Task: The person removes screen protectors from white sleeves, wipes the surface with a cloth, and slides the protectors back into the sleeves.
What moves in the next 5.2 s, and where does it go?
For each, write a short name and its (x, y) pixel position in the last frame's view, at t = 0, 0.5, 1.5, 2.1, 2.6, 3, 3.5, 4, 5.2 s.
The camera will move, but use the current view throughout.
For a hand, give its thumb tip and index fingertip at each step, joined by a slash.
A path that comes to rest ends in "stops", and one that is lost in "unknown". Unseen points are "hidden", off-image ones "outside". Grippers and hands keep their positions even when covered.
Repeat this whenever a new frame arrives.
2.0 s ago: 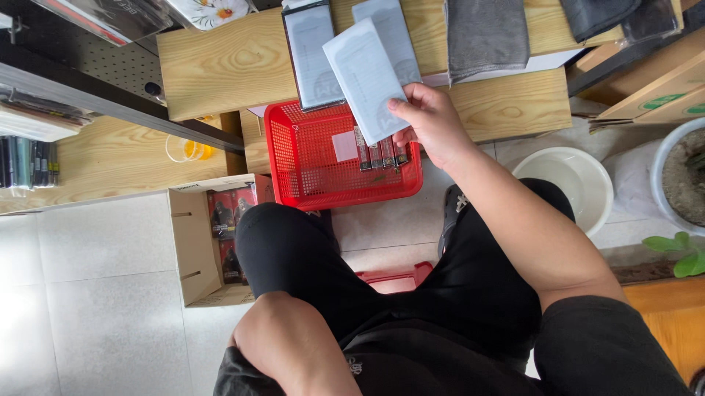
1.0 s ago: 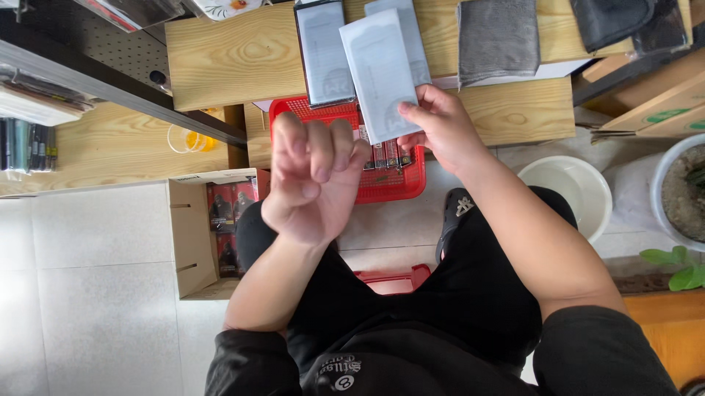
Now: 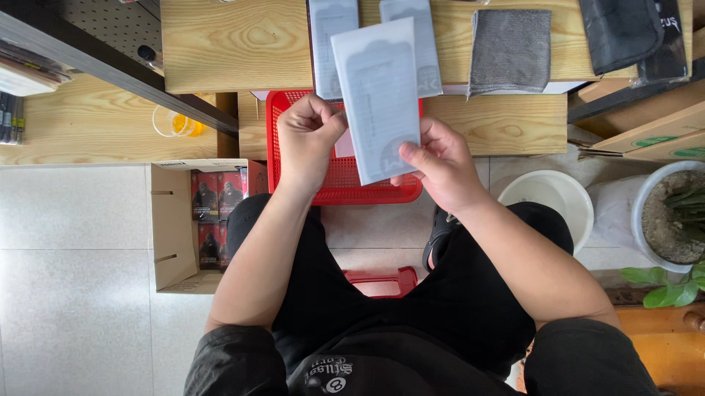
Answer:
white translucent sleeve: (378, 100) (349, 129) (367, 152) (421, 208) (413, 214) (395, 190) (375, 162) (358, 138) (374, 172)
black screen protector with eagle print: hidden hidden (368, 79) (450, 136) (524, 93) (476, 125) (468, 136) (454, 143) (379, 167)
left hand: (350, 110)/(335, 129) (304, 106)/(368, 92) (363, 126)/(396, 123) (418, 190)/(461, 191) (411, 212)/(458, 197) (400, 185)/(438, 167) (376, 146)/(404, 125) (359, 129)/(378, 113) (350, 135)/(400, 137)
right hand: (403, 146)/(401, 138) (378, 170)/(374, 163) (422, 138)/(405, 128) (500, 104)/(446, 86) (615, 33)/(556, 29) (541, 47)/(483, 64) (489, 80)/(451, 88) (477, 78)/(445, 82) (407, 167)/(380, 114)

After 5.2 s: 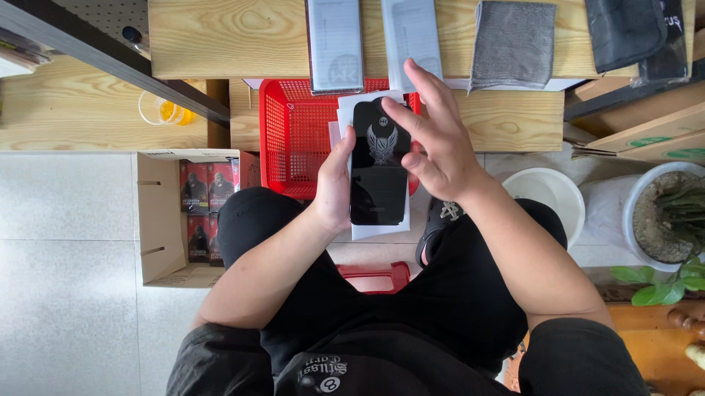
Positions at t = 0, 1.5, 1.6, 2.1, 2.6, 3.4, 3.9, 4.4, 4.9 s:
white translucent sleeve: (374, 165) (359, 162) (348, 151) (366, 169) (373, 176) (353, 149) (303, 122) (324, 135) (317, 134)
black screen protector with eagle print: (380, 161) (369, 156) (357, 143) (377, 161) (387, 174) (359, 140) (303, 108) (329, 122) (312, 122)
left hand: (350, 126)/(403, 129) (342, 124)/(390, 126) (322, 112)/(380, 110) (349, 124)/(401, 115) (366, 138)/(421, 150) (323, 108)/(373, 105) (255, 88)/(319, 67) (281, 98)/(285, 57) (257, 93)/(283, 57)
right hand: (410, 161)/(383, 104) (384, 213)/(363, 151) (364, 246)/(333, 195) (383, 210)/(350, 156) (407, 172)/(395, 110) (400, 191)/(379, 112) (387, 225)/(352, 170) (380, 235)/(344, 188) (391, 219)/(366, 163)

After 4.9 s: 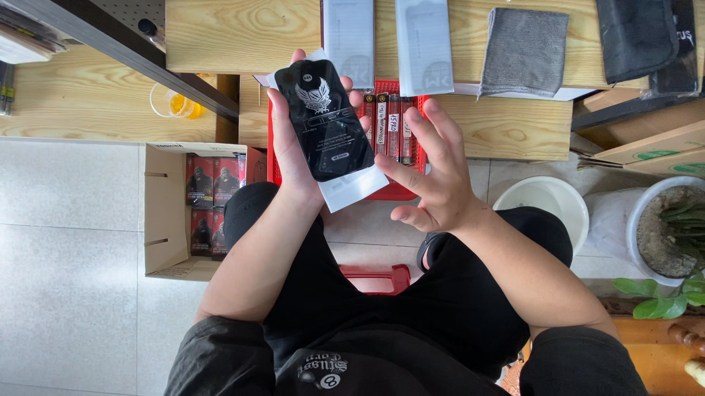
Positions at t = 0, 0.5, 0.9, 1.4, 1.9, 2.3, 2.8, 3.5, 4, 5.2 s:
white translucent sleeve: (328, 132) (320, 134) (336, 137) (389, 138) (379, 134) (365, 147) (375, 148) (381, 147) (375, 155) (384, 150)
black screen protector with eagle print: (324, 120) (333, 123) (354, 134) (398, 166) (409, 153) (445, 137) (451, 139) (448, 136) (447, 138) (469, 107)
left hand: (272, 89)/(299, 55) (307, 98)/(310, 63) (359, 130)/(337, 66) (422, 177)/(406, 102) (401, 148)/(387, 85) (372, 122)/(379, 77) (376, 121)/(396, 101) (379, 128)/(382, 109) (373, 121)/(380, 109) (398, 141)/(398, 134)
right hand: (399, 219)/(376, 162) (380, 244)/(352, 192) (394, 229)/(361, 179) (424, 178)/(409, 119) (429, 133)/(413, 93) (498, 104)/(420, 108) (506, 107)/(422, 108) (499, 98)/(420, 102) (494, 95)/(420, 103) (531, 82)/(514, 60)

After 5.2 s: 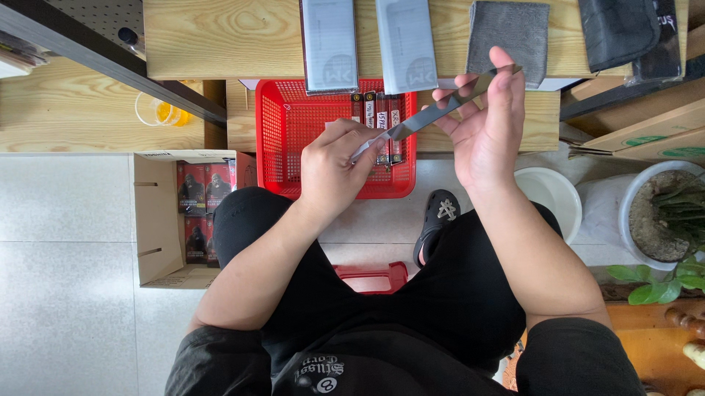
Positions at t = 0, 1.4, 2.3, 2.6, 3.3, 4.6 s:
white translucent sleeve: (367, 150) (374, 183) (374, 179) (382, 170) (356, 145) (391, 141)
black screen protector with eagle print: (449, 102) (392, 125) hidden hidden hidden hidden
left hand: (380, 140)/(380, 132) (385, 141)/(385, 155) (382, 132)/(390, 137) (394, 145)/(394, 140) (348, 107)/(350, 115) (383, 132)/(374, 134)
right hand: (507, 75)/(492, 53) (408, 128)/(399, 101) (385, 156)/(385, 133) (397, 139)/(398, 124) (358, 190)/(357, 188) (417, 101)/(408, 117)

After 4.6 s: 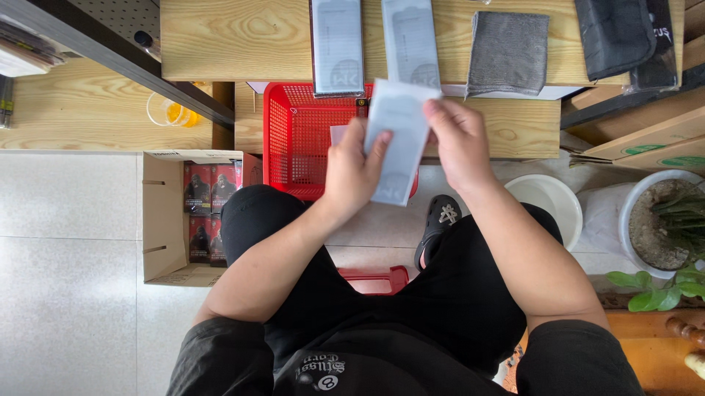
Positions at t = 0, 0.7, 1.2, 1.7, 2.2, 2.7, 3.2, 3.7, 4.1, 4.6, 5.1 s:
white translucent sleeve: (397, 141) (336, 40) (340, 37) (335, 31) (326, 82) stops
white translucent sleeve: (411, 42) (411, 42) (413, 43) (412, 48) (392, 122) (357, 172) (355, 155) (359, 173) (344, 164) (408, 240) (438, 248)
black screen protector with eagle print: hidden hidden hidden hidden hidden hidden hidden (360, 81) (348, 76) (420, 147) (473, 140)
left hand: (389, 133)/(380, 135) (337, 45)/(306, 8) (359, 53)/(329, 33) (367, 76)/(333, 37) (350, 75)/(407, 65) (316, 132)/(406, 138) (302, 106)/(406, 112) (313, 126)/(416, 134) (309, 124)/(395, 128) (401, 189)/(446, 191) (429, 216)/(473, 208)
right hand: (422, 103)/(414, 119) (423, 99)/(420, 107) (401, 88)/(437, 61) (422, 77)/(428, 78) (398, 160)/(393, 156) (370, 204)/(369, 218) (371, 192)/(374, 209) (356, 193)/(363, 206) (367, 194)/(361, 192) (453, 145)/(401, 101) (536, 81)/(475, 83)

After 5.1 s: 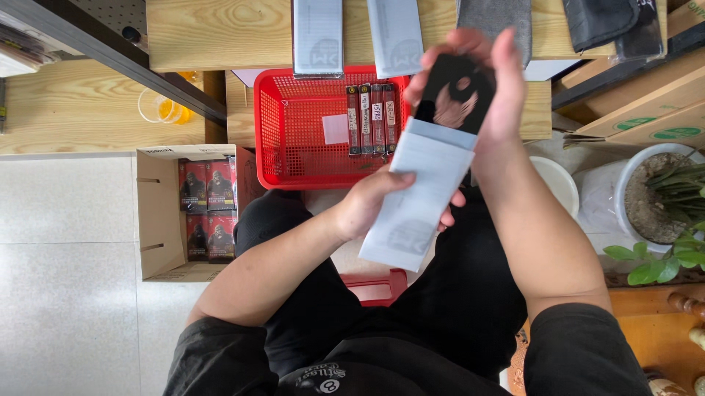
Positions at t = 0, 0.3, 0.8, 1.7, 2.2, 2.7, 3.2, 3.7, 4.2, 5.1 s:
white translucent sleeve: (419, 196) (426, 211) (396, 186) (353, 160) (313, 137) (349, 156) (323, 140) (352, 158) (357, 161) (364, 171)
black screen protector with eagle print: (453, 99) (512, 77) (402, 162) (360, 156) (321, 134) (355, 156) (330, 135) (356, 156) (364, 160) (369, 172)
left hand: (414, 177)/(459, 171) (425, 194)/(466, 192) (372, 134)/(439, 149) (324, 122)/(373, 108) (277, 103)/(339, 95) (324, 121)/(382, 132) (286, 106)/(357, 107) (316, 118)/(367, 107) (329, 124)/(391, 134) (353, 134)/(397, 132)
right hand: (509, 32)/(451, 40) outside/(542, 7) (437, 72)/(399, 96) (387, 185)/(350, 129) (352, 252)/(308, 210) (390, 165)/(366, 95) (349, 254)/(308, 202) (368, 218)/(328, 165) (399, 172)/(382, 99) (383, 184)/(357, 120)

